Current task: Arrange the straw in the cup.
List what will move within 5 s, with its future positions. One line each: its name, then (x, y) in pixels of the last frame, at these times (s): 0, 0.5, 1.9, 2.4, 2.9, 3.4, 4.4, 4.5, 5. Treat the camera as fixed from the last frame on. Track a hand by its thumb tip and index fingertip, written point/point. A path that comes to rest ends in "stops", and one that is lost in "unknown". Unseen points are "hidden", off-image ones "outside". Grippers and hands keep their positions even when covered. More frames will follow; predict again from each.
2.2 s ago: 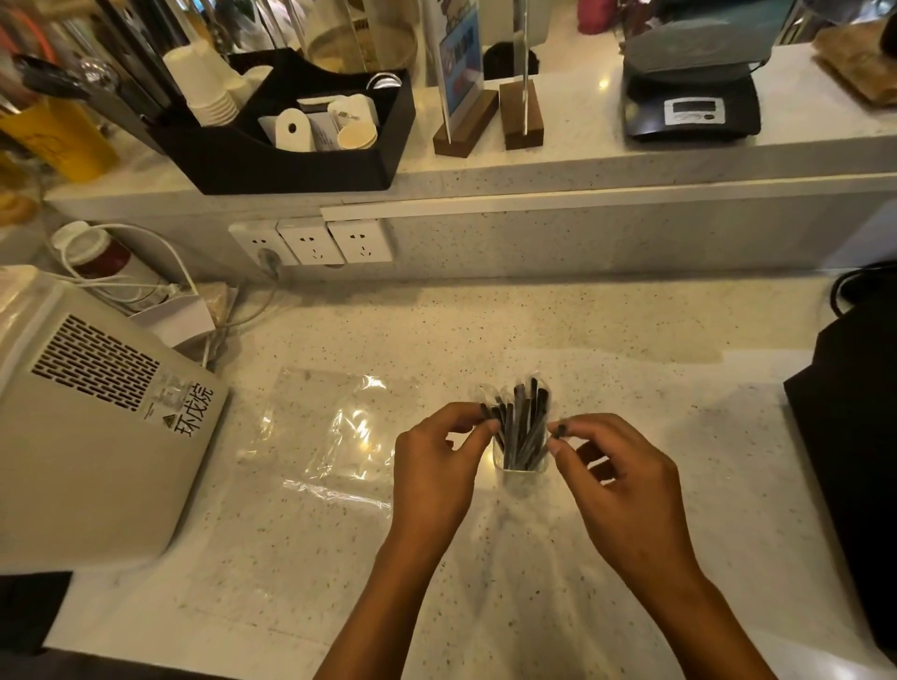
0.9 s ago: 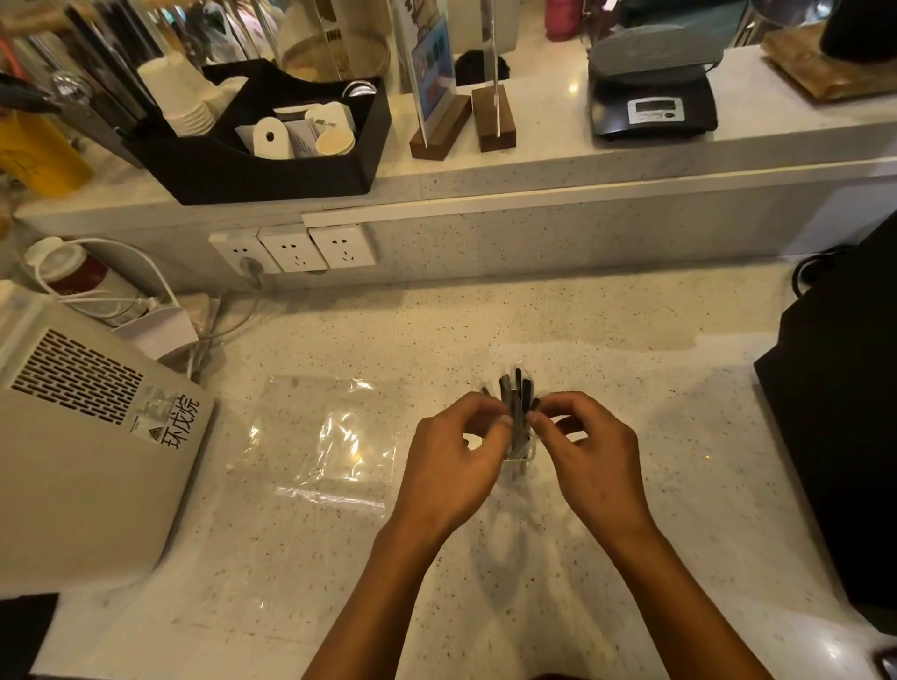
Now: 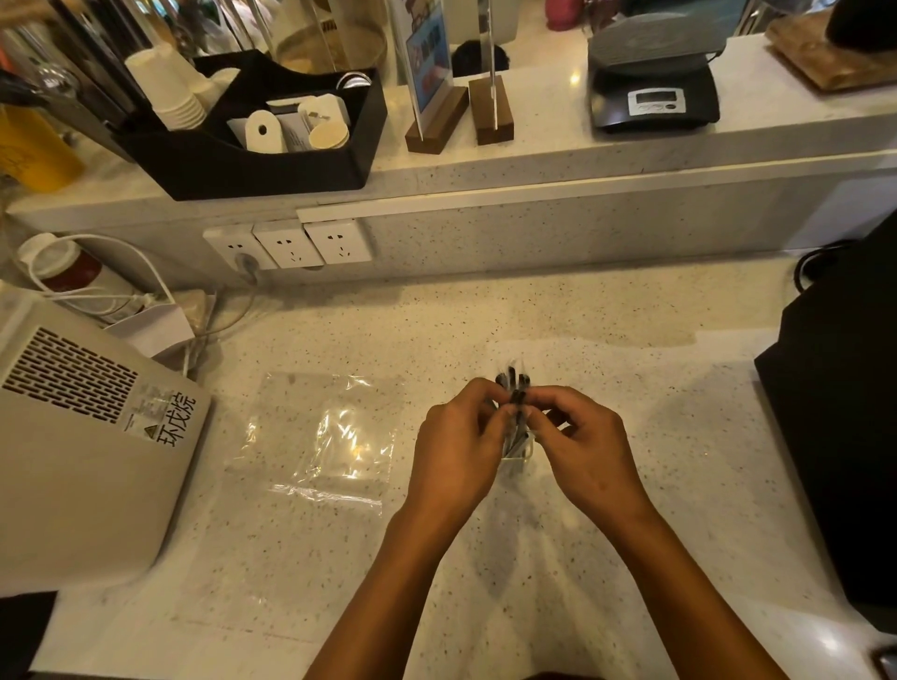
thin wrapped black straw: hidden hidden hidden hidden (486, 408) (472, 401) (427, 393) (432, 392) (462, 374)
left hand: (509, 404)/(511, 398) (501, 412)/(512, 397) (510, 416)/(511, 408) (508, 425)/(508, 414) (480, 373)/(476, 379) (461, 360)/(460, 364) (342, 353)/(367, 359) (348, 352)/(373, 356) (370, 351)/(396, 352)
right hand: (525, 408)/(515, 394) (526, 419)/(513, 400) (548, 338)/(547, 320) (535, 324)/(547, 294) (518, 411)/(519, 401) (505, 433)/(513, 428) (529, 415)/(524, 424) (531, 416)/(525, 424) (583, 400)/(576, 388)

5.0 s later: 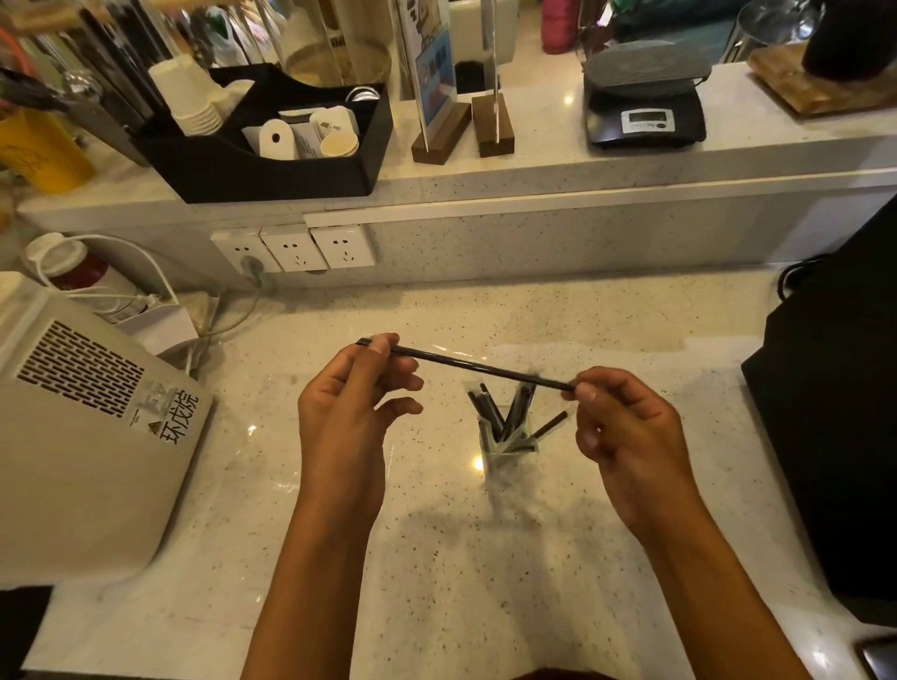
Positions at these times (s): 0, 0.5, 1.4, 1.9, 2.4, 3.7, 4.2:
thin wrapped black straw: (468, 366) (653, 359) hidden hidden hidden hidden hidden
pair of wrapped black straws: hidden hidden (489, 410) (493, 397) (481, 383) hidden hidden
left hand: (382, 343)/(406, 344) (414, 370)/(441, 379) (493, 409)/(484, 394) (492, 369)/(493, 361) (467, 359)/(472, 346) (502, 406)/(493, 380) (502, 420)/(488, 376)
right hand: (581, 391)/(575, 381) (771, 322)/(737, 323) (494, 440)/(506, 430) (506, 438)/(510, 431) (503, 440)/(506, 427) (564, 385)/(564, 376) (527, 402)/(529, 381)

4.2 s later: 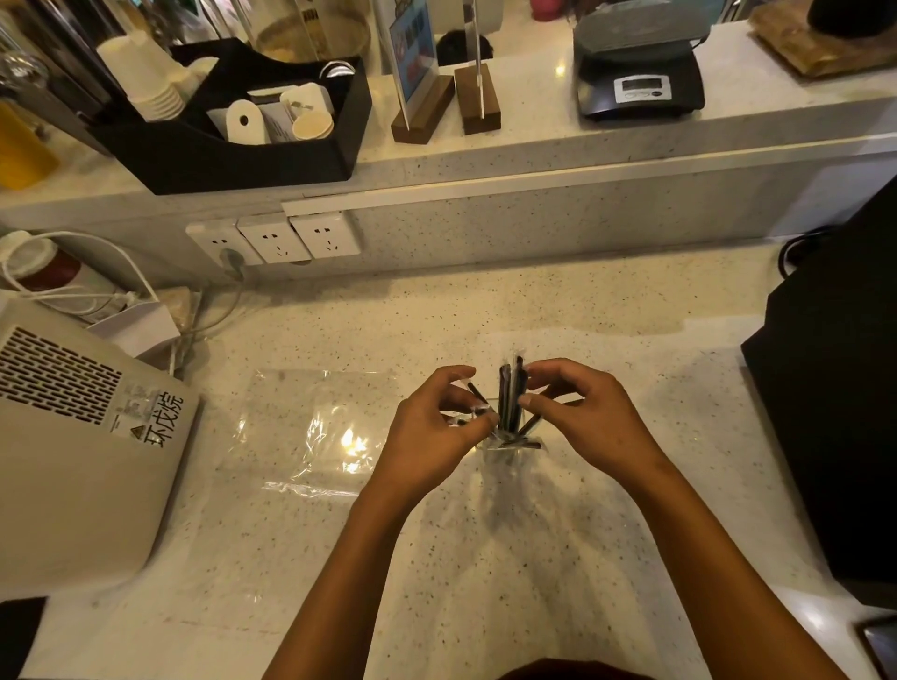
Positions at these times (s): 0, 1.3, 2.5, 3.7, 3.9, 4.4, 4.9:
thick wrapped black straw: (516, 397) (522, 347) (464, 331) (486, 382) (494, 394) (502, 411) hidden
thin wrapped black straw: hidden hidden (507, 399) (507, 399) (507, 399) (512, 384) (516, 344)
left hand: (495, 415)/(479, 370) (523, 357)/(516, 343) (400, 365)/(405, 346) (467, 351)/(474, 327) (482, 374)/(483, 344) (500, 397)/(498, 383) (506, 358)/(495, 337)
right hand: (521, 394)/(521, 373) (529, 289)/(523, 273) (584, 301)/(557, 308) (537, 373)/(530, 364) (512, 379)/(504, 366) (505, 360)/(501, 356) (517, 280)/(503, 266)

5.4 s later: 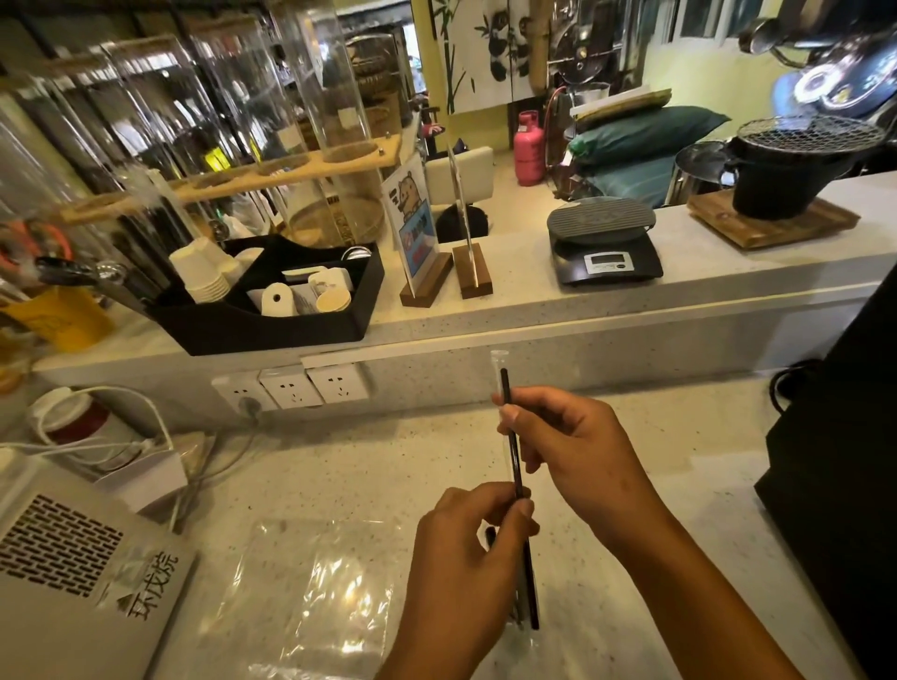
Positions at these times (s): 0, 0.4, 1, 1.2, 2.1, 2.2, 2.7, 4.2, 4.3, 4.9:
thin wrapped black straw: (519, 494) (506, 487) (502, 482) (466, 500) (469, 571) (481, 577) (502, 599) hidden hidden hidden
thick wrapped black straw: hidden hidden (515, 574) (515, 574) (515, 574) (515, 574) (515, 574) (494, 529) (490, 533) (368, 569)
left hand: (528, 496)/(543, 504) (503, 495)/(525, 483) (422, 528)/(431, 524) (358, 518)/(369, 511) (424, 512)/(424, 496) (446, 525)/(446, 509) (491, 572)/(492, 562) (508, 530)/(542, 519) (503, 547)/(527, 535) (264, 622)/(254, 588)
right hand: (509, 406)/(496, 395) (503, 399)/(493, 390) (580, 417)/(566, 418) (581, 461)/(566, 466) (573, 526)/(560, 521) (565, 519)/(556, 515) (510, 521)/(511, 498) (429, 441)/(435, 380) (433, 444)/(441, 391) (480, 559)/(474, 536)

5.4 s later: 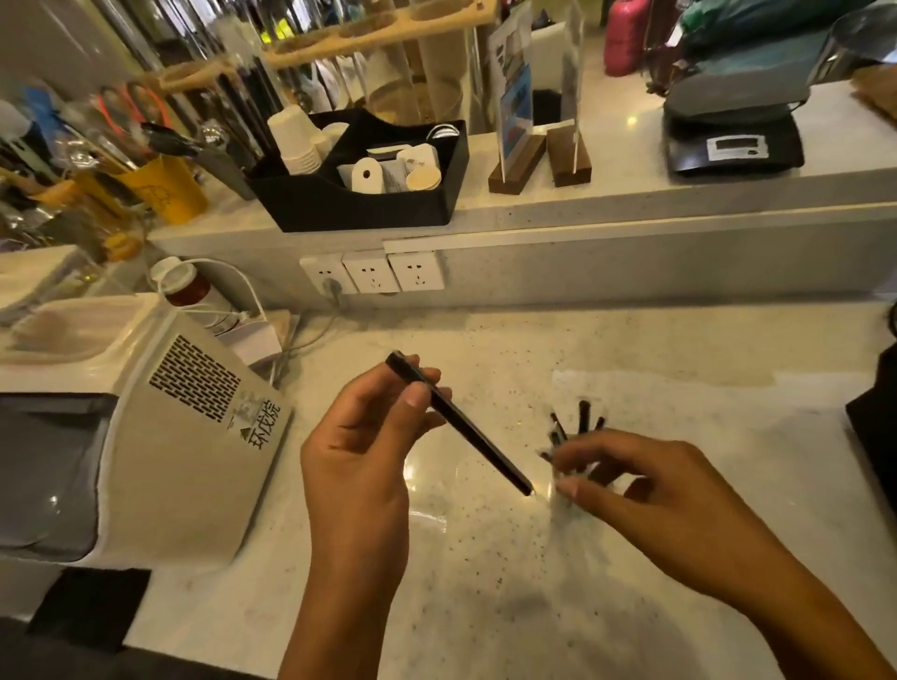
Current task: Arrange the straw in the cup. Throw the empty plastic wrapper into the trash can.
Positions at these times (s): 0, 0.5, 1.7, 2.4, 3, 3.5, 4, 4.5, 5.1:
clear glass cup of straws: (573, 485) (573, 485) (582, 475) (586, 471) (618, 393) (631, 375) (613, 383) stops
empty clear plastic wrapper: (421, 522) (421, 522) (421, 522) (421, 522) (421, 522) (421, 522) (421, 522) (322, 479) (297, 494)
thick wrapped black straw: (461, 423) (609, 386) hidden hidden hidden hidden hidden hidden hidden
left hand: (414, 391)/(413, 358) (609, 353)/(598, 313) (594, 484)/(584, 455) (595, 490)/(577, 443) (616, 404)/(607, 367) (628, 394)/(596, 362) (301, 496)/(305, 492) (301, 485)/(309, 494) (298, 497)/(311, 507)
right hand: (567, 486)/(547, 463) (620, 320)/(617, 297) (533, 478)/(599, 390) (550, 472)/(569, 420) (586, 387)/(614, 349) (609, 377)/(677, 336) (485, 535)/(481, 515) (457, 517)/(466, 503) (468, 490)/(462, 502)

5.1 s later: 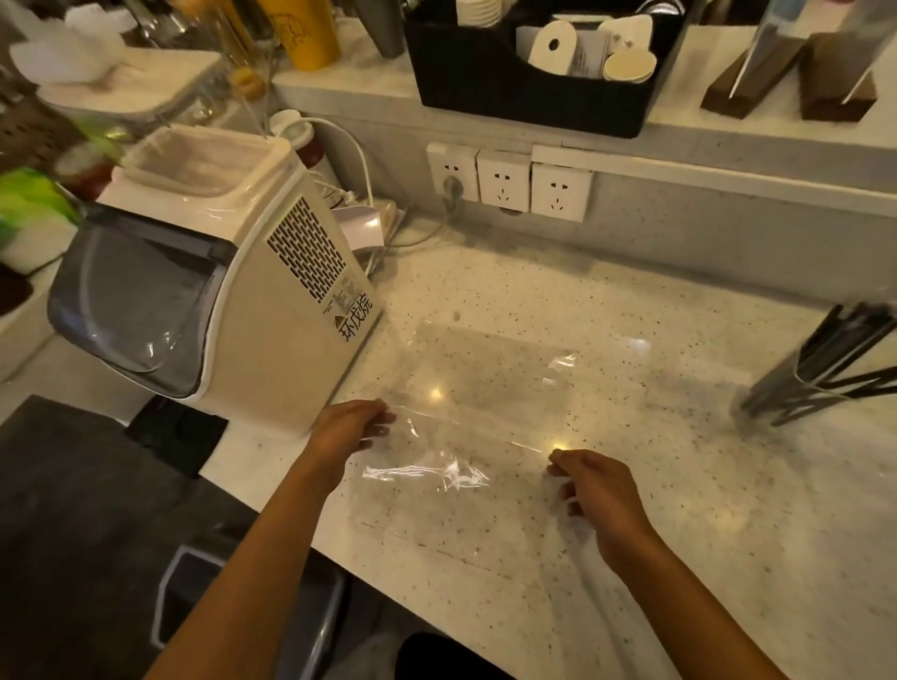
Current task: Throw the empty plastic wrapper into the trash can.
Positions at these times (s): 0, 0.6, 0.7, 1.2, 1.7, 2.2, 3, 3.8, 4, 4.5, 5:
empty clear plastic wrapper: (467, 435) (496, 445) (500, 445) (522, 462) (552, 494) (559, 500) (634, 432) (539, 484) (536, 489) (544, 497) (493, 593)
left hand: (378, 400)/(388, 413) (373, 402)/(391, 416) (377, 400)/(393, 415) (400, 425)/(395, 420) (383, 415)/(354, 404) (386, 437)/(393, 389) (575, 400)/(594, 399) (477, 457)/(490, 452) (472, 461)/(485, 451) (454, 466)/(467, 437) (380, 500)/(406, 493)
right hand: (558, 452)/(549, 462) (614, 452)/(600, 457) (624, 450)/(611, 454) (647, 480)/(651, 474) (760, 469)/(749, 449) (757, 416)/(770, 358) (778, 300)/(832, 213) (600, 473)/(587, 470) (600, 485)/(588, 476) (612, 492)/(611, 476) (591, 536)/(578, 515)

